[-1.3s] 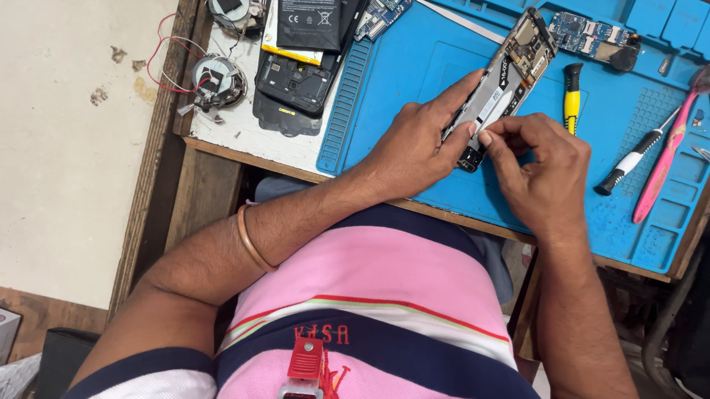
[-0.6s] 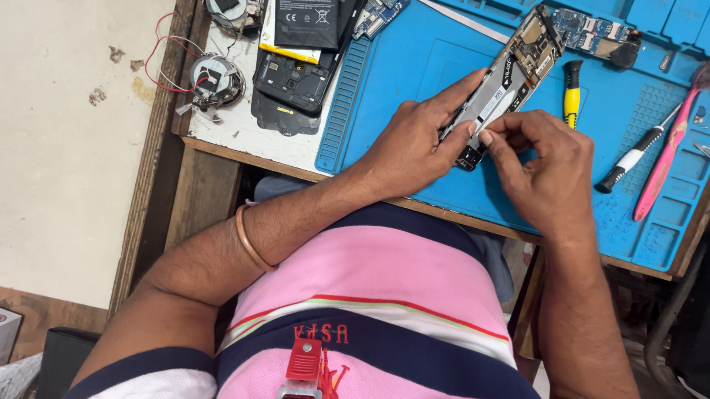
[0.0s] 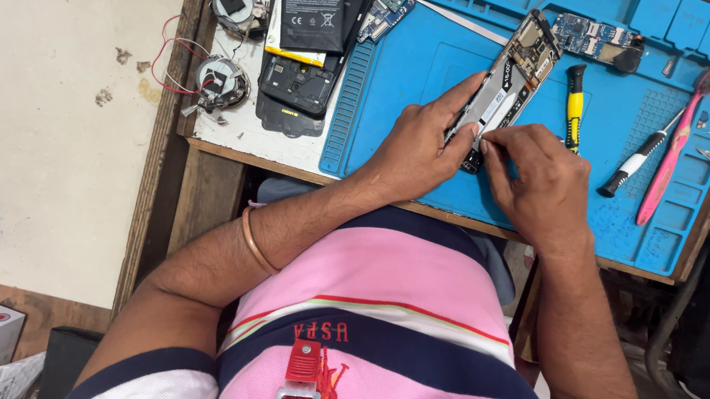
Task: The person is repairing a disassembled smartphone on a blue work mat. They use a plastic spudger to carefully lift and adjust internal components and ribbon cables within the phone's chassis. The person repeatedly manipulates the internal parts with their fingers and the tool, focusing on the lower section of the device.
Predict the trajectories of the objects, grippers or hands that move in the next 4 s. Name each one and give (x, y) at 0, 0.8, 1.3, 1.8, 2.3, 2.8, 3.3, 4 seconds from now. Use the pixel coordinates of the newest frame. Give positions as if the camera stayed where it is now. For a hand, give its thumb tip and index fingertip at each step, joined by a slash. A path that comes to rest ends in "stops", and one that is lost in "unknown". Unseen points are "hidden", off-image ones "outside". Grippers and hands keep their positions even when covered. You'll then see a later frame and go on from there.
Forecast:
opened smartphone chassis: (506, 90) (509, 90) (515, 88) (527, 73) (533, 63) (523, 66) (519, 74) (518, 77)
left hand: (479, 125)/(488, 60) (475, 131)/(486, 70) (478, 124)/(486, 64) (478, 111)/(481, 48) (476, 110)/(477, 43) (477, 110)/(476, 43) (474, 114)/(474, 49) (473, 114)/(476, 50)
right hand: (486, 145)/(492, 137) (514, 133)/(525, 133) (612, 139)/(611, 146) (620, 140)/(599, 154) (577, 156)/(565, 155) (663, 241)/(628, 226) (654, 222)/(634, 216) (636, 237)/(617, 227)

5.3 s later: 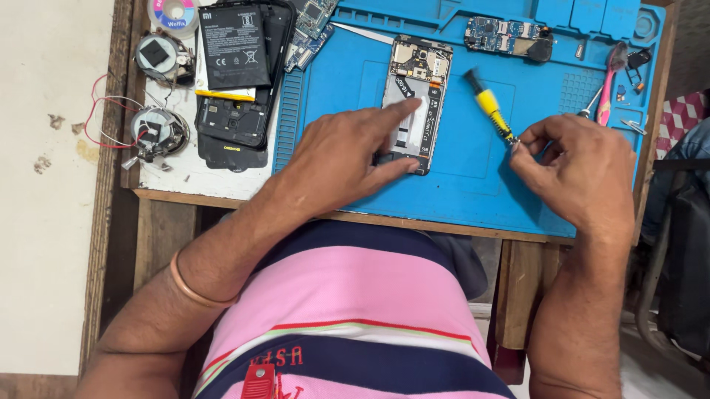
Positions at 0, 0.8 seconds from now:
yellow and black screwdriver: (493, 110) (476, 153)
left hand: (412, 169)/(413, 96) (472, 167)/(492, 141)
right hand: (518, 147)/(530, 138) (551, 167)/(547, 156)

